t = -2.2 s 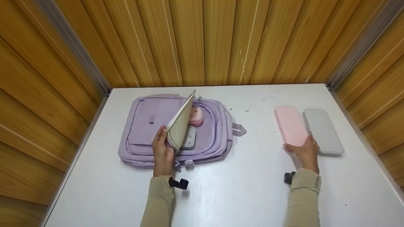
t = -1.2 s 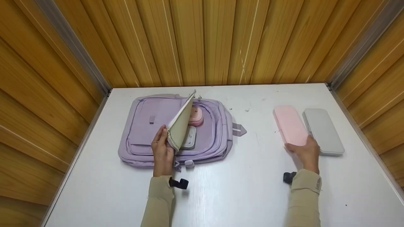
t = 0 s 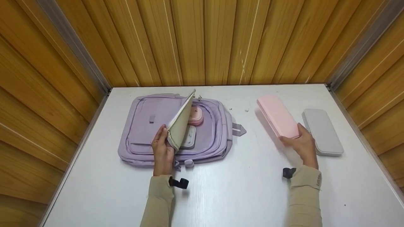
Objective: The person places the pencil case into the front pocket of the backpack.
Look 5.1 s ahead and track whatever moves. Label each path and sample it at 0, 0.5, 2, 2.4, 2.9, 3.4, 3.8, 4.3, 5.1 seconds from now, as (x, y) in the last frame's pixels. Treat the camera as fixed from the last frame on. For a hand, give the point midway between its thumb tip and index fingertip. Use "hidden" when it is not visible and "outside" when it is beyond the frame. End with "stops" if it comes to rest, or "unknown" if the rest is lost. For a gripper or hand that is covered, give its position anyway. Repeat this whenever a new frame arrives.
pink pencil case: (278, 118) (267, 110) (223, 115) (215, 115) (212, 115) (210, 115) stops
left hand: (168, 128) (168, 129) (169, 128) (169, 128) (172, 127) (176, 126) stops
right hand: (293, 133) (286, 125) (245, 118) (238, 117) (235, 118) (232, 118) (230, 118) (233, 119) (235, 119)

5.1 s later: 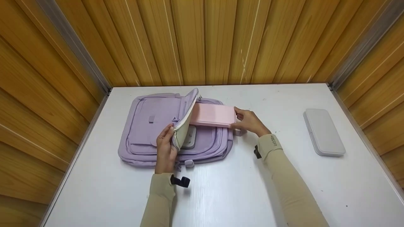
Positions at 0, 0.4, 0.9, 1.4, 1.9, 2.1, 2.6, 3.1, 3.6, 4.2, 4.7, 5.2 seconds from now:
left hand: (176, 128) (177, 127) (178, 127) (177, 125) (178, 123) (179, 124) (180, 124) (184, 123) stops
right hand: (235, 119) (235, 118) (233, 117) (233, 118) (233, 117) (233, 117) (233, 117) (231, 116) (228, 117) (220, 116) (216, 115) (212, 115)

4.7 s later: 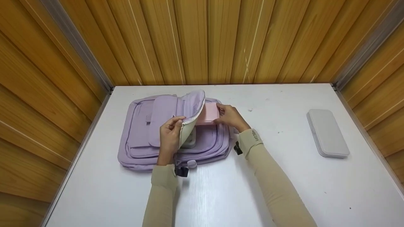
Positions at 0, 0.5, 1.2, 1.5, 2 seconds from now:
left hand: (187, 121) (187, 121) (188, 121) (186, 121) (179, 122)
right hand: (218, 115) (214, 115) (207, 116) stops

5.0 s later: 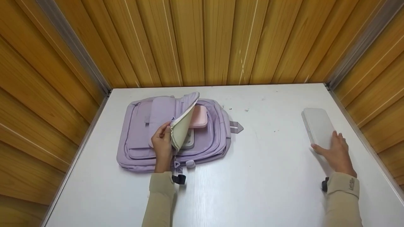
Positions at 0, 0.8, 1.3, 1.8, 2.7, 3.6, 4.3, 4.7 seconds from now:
light grey pencil case: (321, 131) (320, 130) (314, 128) (304, 128) (288, 127) (280, 126) (276, 124) (271, 122)
right hand: (327, 140) (328, 145) (324, 143) (317, 142) (303, 142) (296, 140) (294, 137) (291, 136)

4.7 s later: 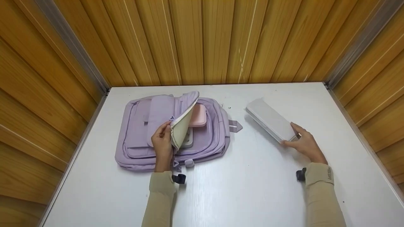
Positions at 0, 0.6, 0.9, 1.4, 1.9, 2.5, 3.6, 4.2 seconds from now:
light grey pencil case: (271, 121) (258, 120) (249, 121) (234, 125) (223, 130) (212, 136) (205, 136) (201, 135)
left hand: (173, 126) (173, 125) (174, 125) (174, 125) (175, 125) (176, 124) (180, 124) (183, 125)
right hand: (290, 134) (280, 132) (272, 131) (258, 132) (249, 133) (237, 136) (230, 137) (223, 136)

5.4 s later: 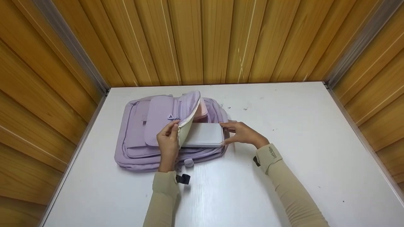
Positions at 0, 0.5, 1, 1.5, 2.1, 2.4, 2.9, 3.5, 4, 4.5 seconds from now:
light grey pencil case: (199, 135) (199, 134) (197, 134) (196, 134) (193, 135) stops
right hand: (225, 136) (224, 134) (219, 133) (212, 134) (203, 135) (201, 135) (198, 136) (207, 119) (205, 118) (204, 119)

